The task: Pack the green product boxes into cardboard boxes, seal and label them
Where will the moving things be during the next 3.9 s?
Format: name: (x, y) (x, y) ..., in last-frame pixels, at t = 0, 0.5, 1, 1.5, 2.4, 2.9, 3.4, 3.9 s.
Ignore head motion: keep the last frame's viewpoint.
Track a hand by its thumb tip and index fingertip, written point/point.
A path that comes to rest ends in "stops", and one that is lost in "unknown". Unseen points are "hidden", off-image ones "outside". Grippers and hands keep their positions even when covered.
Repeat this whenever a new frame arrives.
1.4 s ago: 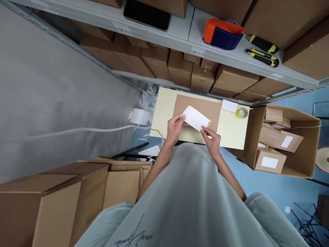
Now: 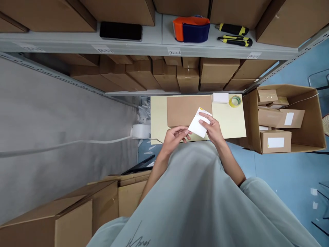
white adhesive label: (200, 122) (207, 121) (209, 120) (207, 120) (193, 123) (174, 116) (166, 112) (168, 102)
label backing paper: hidden hidden hidden hidden (186, 115) (138, 116) (83, 85) hidden
left hand: (190, 130)/(189, 131) (198, 130)/(195, 131) (204, 129)/(199, 131) (205, 128)/(205, 130) (181, 125)/(181, 125) (123, 117)/(125, 121) (91, 100)/(87, 97) (151, 99)/(156, 103)
right hand: (199, 120)/(197, 114) (205, 119)/(202, 114) (205, 119)/(203, 112) (205, 128)/(206, 128) (203, 123)/(203, 126) (190, 116)/(191, 119) (172, 113)/(174, 117) (175, 108)/(175, 111)

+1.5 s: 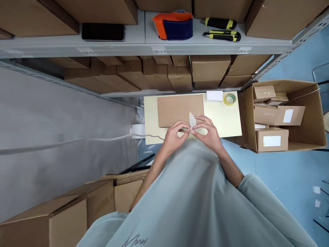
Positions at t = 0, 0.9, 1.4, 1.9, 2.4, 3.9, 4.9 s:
white adhesive label: (193, 121) (179, 125) (158, 118) (149, 115) (151, 104) (170, 111) (166, 128)
label backing paper: hidden (173, 116) (124, 119) (69, 89) hidden hidden hidden
left hand: (191, 130)/(191, 132) (167, 127)/(167, 127) (108, 120)/(111, 124) (78, 103)/(74, 101) (135, 101)/(143, 105) (161, 113)/(162, 116) (172, 108)/(172, 110)
right hand: (190, 130)/(192, 130) (189, 125)/(189, 127) (174, 118)/(176, 121) (153, 116)/(157, 119) (158, 111)/(159, 113) (177, 110)/(180, 113) (178, 128)/(178, 133)

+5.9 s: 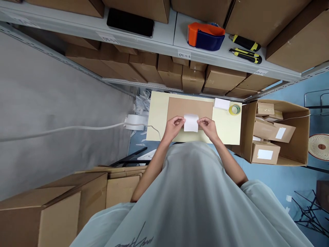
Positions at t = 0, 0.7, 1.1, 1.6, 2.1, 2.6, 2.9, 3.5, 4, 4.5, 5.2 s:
white adhesive label: (191, 123) (190, 114) stops
left hand: (187, 119)/(184, 121) (184, 113)/(184, 116) (184, 113)/(184, 116) (184, 113)/(185, 116) (184, 119)/(184, 113) (186, 119)/(185, 106) (186, 116)/(189, 108) (185, 118)/(185, 109) (183, 124)/(188, 118) (186, 111)/(182, 102) (186, 108)/(185, 99)
right hand: (197, 120)/(198, 123) (196, 114)/(195, 117) (196, 115)/(195, 117) (195, 114)/(195, 117) (195, 119)/(196, 116) (194, 119)/(196, 107) (193, 116)/(192, 108) (193, 115)/(195, 107) (194, 126)/(191, 120) (198, 118)/(205, 108) (197, 91)/(204, 78)

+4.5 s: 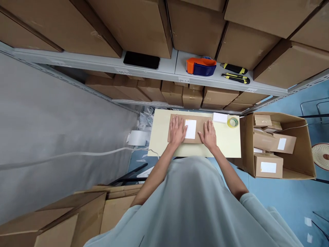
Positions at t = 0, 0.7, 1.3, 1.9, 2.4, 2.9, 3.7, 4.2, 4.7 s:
orange and blue tape dispenser: (201, 67) (201, 67) (197, 69) (208, 126) (211, 140) (216, 147) (224, 156) (222, 143) (220, 138)
left hand: (186, 127)/(183, 118) (187, 123)/(186, 115) (195, 79)/(187, 62) (196, 130)/(197, 124) (200, 137)/(200, 136) (195, 143)/(195, 144) (186, 151)/(186, 152) (189, 147)/(190, 147) (188, 143)/(187, 141)
right hand: (199, 132)/(204, 122) (196, 108)/(201, 97) (195, 71)/(202, 66) (206, 133)/(208, 130) (206, 146)/(210, 143) (215, 154)/(218, 152) (221, 161)/(224, 160) (220, 149)/(223, 146) (218, 144)/(221, 141)

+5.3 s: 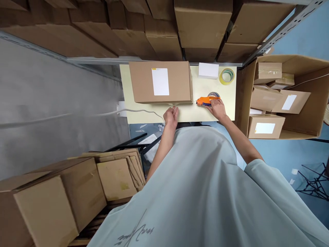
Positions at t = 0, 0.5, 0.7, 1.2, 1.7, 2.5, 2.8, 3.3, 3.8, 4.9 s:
orange and blue tape dispenser: (208, 100) (208, 102) (208, 102) (207, 101) (200, 116) (231, 95) (208, 94) (193, 107) (193, 112) hidden
left hand: (172, 108)/(171, 106) (167, 106)/(164, 103) (161, 108)/(158, 106) (182, 65)/(168, 54) (197, 95)/(196, 89) (196, 106)/(196, 101) (192, 118)/(194, 114) (170, 84)/(150, 81) (178, 101)/(169, 84) (163, 78)/(152, 74)
right hand: (204, 106)/(208, 103) (204, 106)/(208, 104) (204, 107)/(208, 104) (203, 107)/(208, 103) (199, 122)/(201, 118) (228, 100)/(231, 98) (209, 98)/(211, 95) (192, 113)/(195, 109) (194, 116)/(194, 112) unknown

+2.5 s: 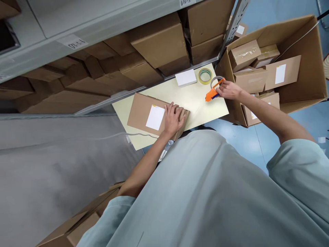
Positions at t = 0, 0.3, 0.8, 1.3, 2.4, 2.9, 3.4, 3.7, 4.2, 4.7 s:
orange and blue tape dispenser: (215, 90) (193, 98) (184, 115) (186, 119) hidden (189, 123) (193, 94) (188, 101) (186, 103) (192, 103)
left hand: (185, 115)/(183, 110) (185, 127)/(186, 122) (153, 104)/(136, 108) (167, 115)/(154, 104) (146, 101)/(137, 101) (179, 117)/(178, 111) (184, 123)/(185, 118) (185, 123)/(186, 119) (185, 121)/(186, 116) (182, 125)/(184, 120)
right hand: (214, 97)/(217, 93) (195, 102)/(196, 97) (185, 121)/(187, 116) (188, 123)/(187, 119) unknown

